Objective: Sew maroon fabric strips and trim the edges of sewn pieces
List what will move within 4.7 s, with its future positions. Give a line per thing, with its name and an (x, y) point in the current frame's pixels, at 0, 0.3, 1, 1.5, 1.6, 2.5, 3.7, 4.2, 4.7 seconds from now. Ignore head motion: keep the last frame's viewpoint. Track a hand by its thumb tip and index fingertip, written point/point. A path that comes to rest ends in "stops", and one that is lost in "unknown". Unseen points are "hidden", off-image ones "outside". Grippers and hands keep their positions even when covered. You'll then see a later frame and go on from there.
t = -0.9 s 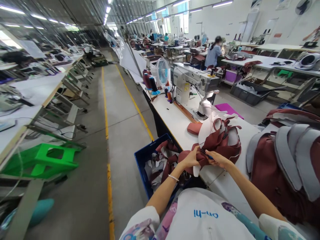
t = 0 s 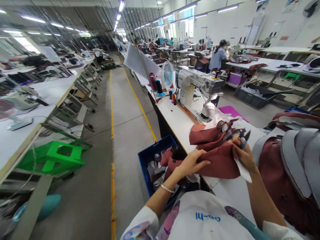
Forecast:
blue-handled thread snips: (245, 140) (238, 144) (225, 153) (244, 153) (240, 150) (228, 146) hidden hidden (237, 145)
sewn maroon piece with gray lining: (220, 162) (215, 161) (217, 166) (223, 158) (227, 152) (211, 150) (245, 155) (237, 142) (231, 132)
left hand: (210, 162)/(209, 157) (209, 150)/(211, 149) (210, 152)/(215, 151) (212, 155)/(207, 139) (222, 172)/(210, 140) (203, 141)/(204, 143) (214, 177)/(215, 155) unknown
right hand: (232, 141)/(236, 145) (247, 152)/(243, 155) (220, 154)/(222, 155) (228, 152)/(237, 159) (226, 150)/(234, 157) (223, 150)/(227, 147) unknown

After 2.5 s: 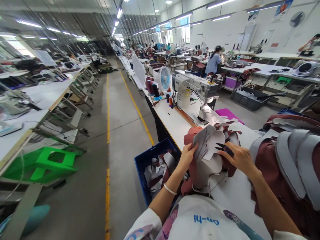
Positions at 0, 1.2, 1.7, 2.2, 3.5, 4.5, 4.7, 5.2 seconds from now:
blue-handled thread snips: (225, 149) hidden hidden (233, 147) (225, 167) (223, 152) (218, 155) (212, 153)
sewn maroon piece with gray lining: (206, 153) (239, 158) (231, 145) (225, 135) stops
sewn maroon piece with gray lining: hidden hidden hidden (210, 165) (209, 167) (201, 154) stops
left hand: (199, 144)/(201, 146) (211, 181)/(212, 158) unknown

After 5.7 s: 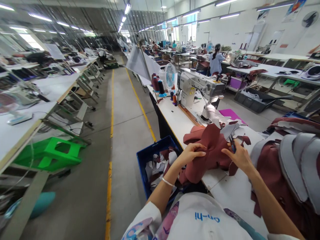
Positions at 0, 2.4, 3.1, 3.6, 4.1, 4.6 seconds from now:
blue-handled thread snips: (233, 145) hidden hidden (210, 155) (211, 153) (230, 138)
sewn maroon piece with gray lining: (207, 151) hidden (228, 133) stops
sewn maroon piece with gray lining: hidden (205, 173) (203, 165) (202, 166) (201, 166) (207, 149)
left hand: (207, 154)/(208, 151) (212, 164)/(206, 164) (206, 152)/(201, 158) (203, 142)/(207, 152) (206, 144)/(207, 155) (206, 153)/(201, 137)

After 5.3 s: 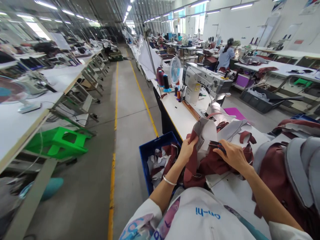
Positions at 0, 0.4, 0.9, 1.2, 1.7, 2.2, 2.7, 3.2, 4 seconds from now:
blue-handled thread snips: (217, 145) (215, 144) (220, 153) (241, 141) (266, 126) (224, 160) (216, 160) (224, 148) (214, 146)
sewn maroon piece with gray lining: (203, 147) (207, 146) (213, 147) (249, 142) (234, 141) (240, 141) stops
sewn maroon piece with gray lining: hidden hidden hidden hidden (210, 173) (208, 168) (207, 169) (207, 157) (204, 160)
left hand: (198, 138)/(200, 141) (203, 139)/(204, 141) (207, 139)/(207, 144) (214, 167)/(215, 140) (210, 164)/(215, 156) (206, 153)/(210, 154) (205, 152)/(206, 158) unknown
right hand: (215, 150)/(220, 148) (214, 149)/(219, 146) (211, 156)/(217, 149) unknown

